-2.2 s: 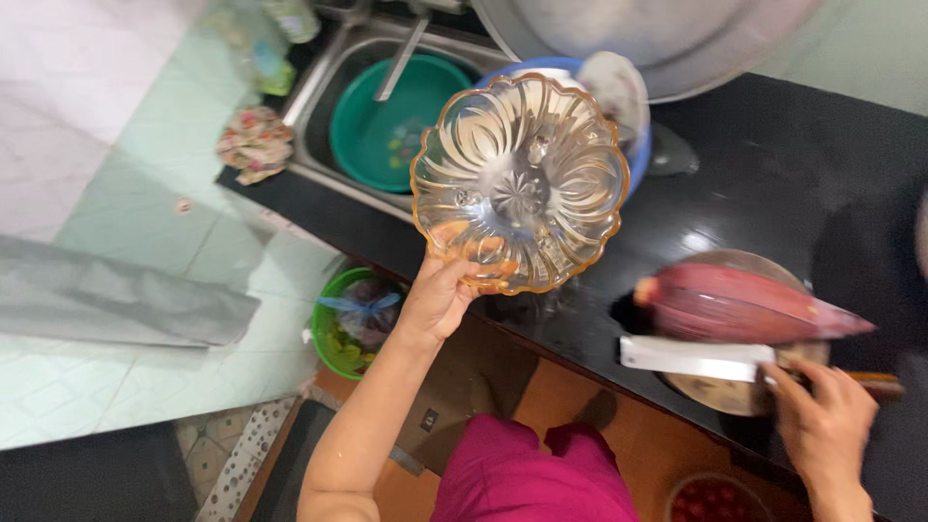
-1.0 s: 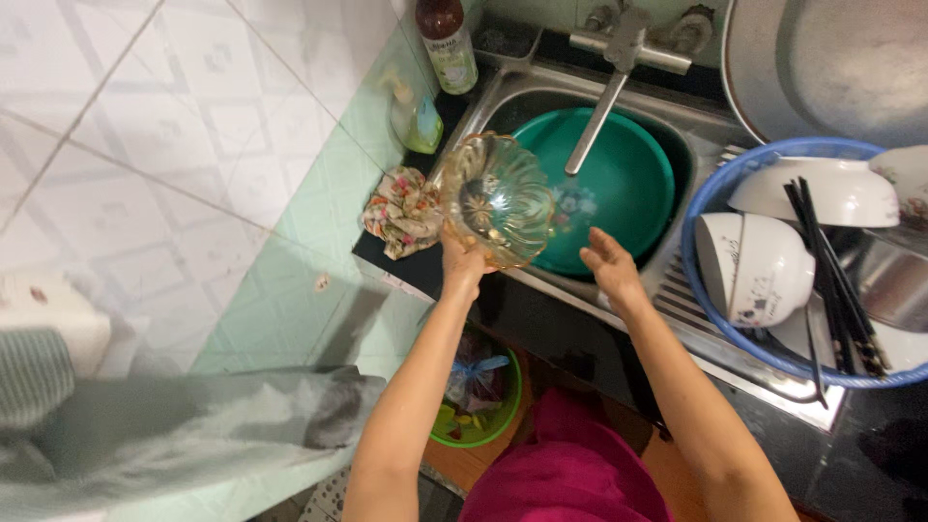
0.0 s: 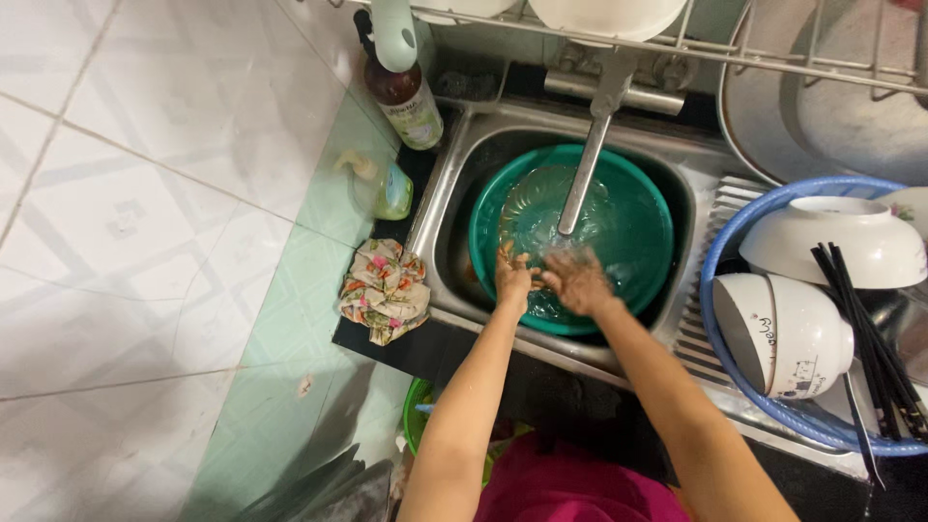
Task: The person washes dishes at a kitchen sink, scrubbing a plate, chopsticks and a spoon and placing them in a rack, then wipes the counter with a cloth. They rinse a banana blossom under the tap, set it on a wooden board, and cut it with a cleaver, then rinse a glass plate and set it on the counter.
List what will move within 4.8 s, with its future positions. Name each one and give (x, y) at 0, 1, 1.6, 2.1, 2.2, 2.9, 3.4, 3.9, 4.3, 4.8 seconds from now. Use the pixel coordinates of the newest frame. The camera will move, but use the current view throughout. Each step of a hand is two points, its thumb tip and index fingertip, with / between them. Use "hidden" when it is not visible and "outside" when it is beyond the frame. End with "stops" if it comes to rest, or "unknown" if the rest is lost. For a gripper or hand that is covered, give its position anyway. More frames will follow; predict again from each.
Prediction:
amber scalloped glass bowl: (555, 220) (550, 228) (562, 234) (561, 228) (560, 226) (519, 220) (483, 203) (542, 259) (565, 280) (586, 324)
left hand: (525, 253)/(510, 235) (534, 244)/(521, 234) (540, 248)/(538, 233) (544, 251)/(541, 241) (533, 238)/(543, 239) (481, 256)/(459, 216) (422, 269)/(405, 226) (465, 305)/(463, 280) (494, 325)/(492, 303) (529, 379)/(510, 362)
right hand: (536, 270)/(538, 244) (524, 239)/(527, 198) (532, 257)/(547, 219) (546, 233)/(571, 194) (520, 229)/(534, 190) (578, 280)/(579, 263) (553, 215)/(568, 175) (579, 242)/(574, 218) (610, 255)/(604, 229) (650, 305)/(653, 278)

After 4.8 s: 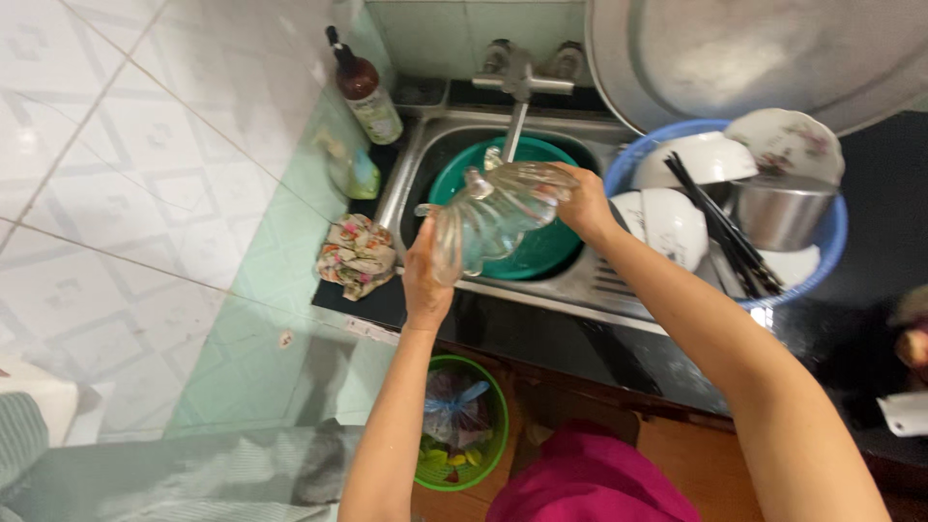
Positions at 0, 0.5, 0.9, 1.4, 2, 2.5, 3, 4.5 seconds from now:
amber scalloped glass bowl: (496, 215) (562, 278) (634, 295) (580, 323) (563, 318) stops
blue plastic basket of dishes: (724, 213) (724, 213) (724, 213) (724, 213) (724, 213) (724, 209) (723, 212) outside
left hand: (454, 253)/(430, 221) (533, 329)/(529, 298) (648, 369)/(621, 327) (625, 378)/(598, 360) (608, 363)/(587, 348) (612, 351)/(605, 348) (663, 286)/(635, 283) (833, 246)/(819, 247)
right hand: (536, 190)/(535, 170) (637, 236)/(640, 226) outside/(904, 238) outside (891, 216)/(877, 190) (857, 181)/(844, 176) (868, 86)/(802, 120) outside

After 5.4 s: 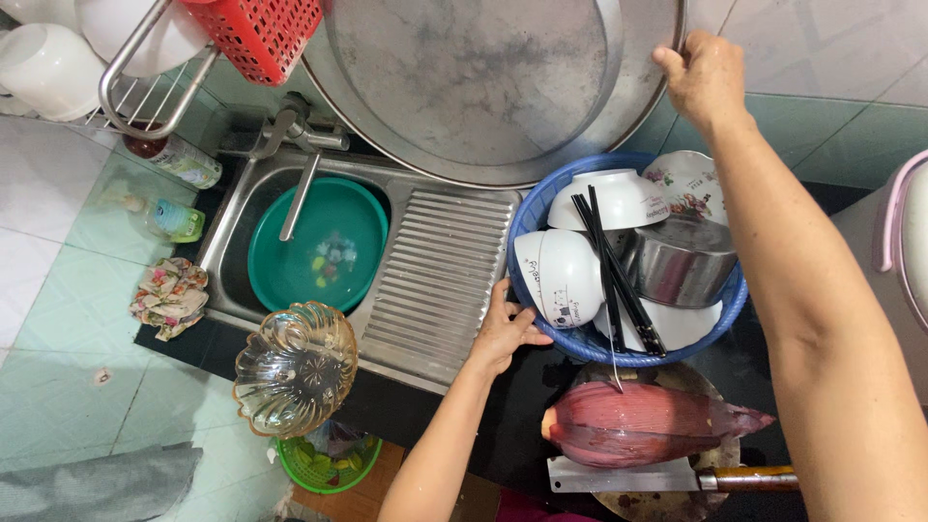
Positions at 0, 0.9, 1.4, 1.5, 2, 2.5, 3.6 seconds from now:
amber scalloped glass bowl: (296, 368) (296, 368) (296, 368) (296, 368) (296, 369) (384, 340) outside
blue plastic basket of dishes: (629, 261) (712, 235) (691, 232) stops
large round metal tray: (490, 58) (495, 55) (466, 95) stops
left hand: (534, 310)/(513, 279) (609, 297)/(592, 280) (377, 371)/(377, 363) (340, 389)/(356, 382) (327, 409)/(309, 398) (381, 407)/(374, 363) outside/(815, 521)
right hand: (650, 47)/(677, 57) (652, 43)/(682, 50) (534, 217)/(549, 204) (483, 250)/(494, 234) (397, 341)/(410, 317) (438, 383)/(470, 330) outside

